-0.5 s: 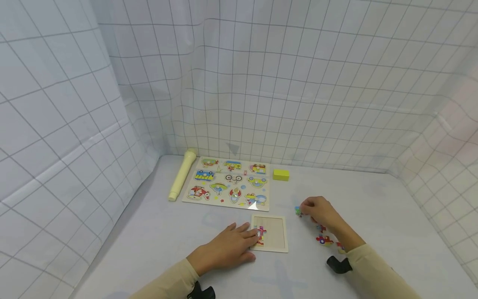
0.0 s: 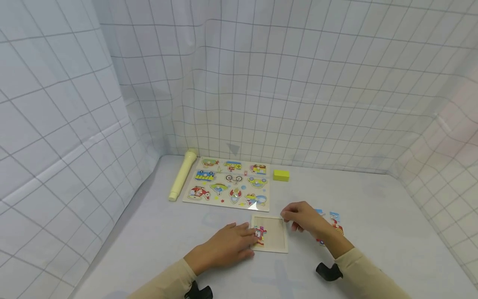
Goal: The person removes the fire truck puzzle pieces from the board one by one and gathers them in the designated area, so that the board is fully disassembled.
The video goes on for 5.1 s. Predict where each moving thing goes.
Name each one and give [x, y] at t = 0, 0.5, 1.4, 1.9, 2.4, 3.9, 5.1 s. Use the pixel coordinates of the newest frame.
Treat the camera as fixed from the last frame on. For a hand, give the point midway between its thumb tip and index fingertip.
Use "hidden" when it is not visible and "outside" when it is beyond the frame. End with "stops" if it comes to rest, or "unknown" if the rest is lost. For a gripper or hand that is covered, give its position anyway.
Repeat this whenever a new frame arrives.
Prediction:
pink and white puzzle piece: [260, 232] [259, 232] [258, 233] [271, 228] [299, 221] hidden [305, 223]
red and yellow puzzle piece: [259, 242] [259, 242] [259, 242] [259, 242] [259, 242] [259, 242] [268, 237]
left hand: [249, 247] [249, 248] [248, 248] [248, 248] [248, 248] [254, 234] [254, 237]
right hand: [273, 215] [257, 228] [254, 228] [267, 223] [294, 217] [268, 228] [263, 232]

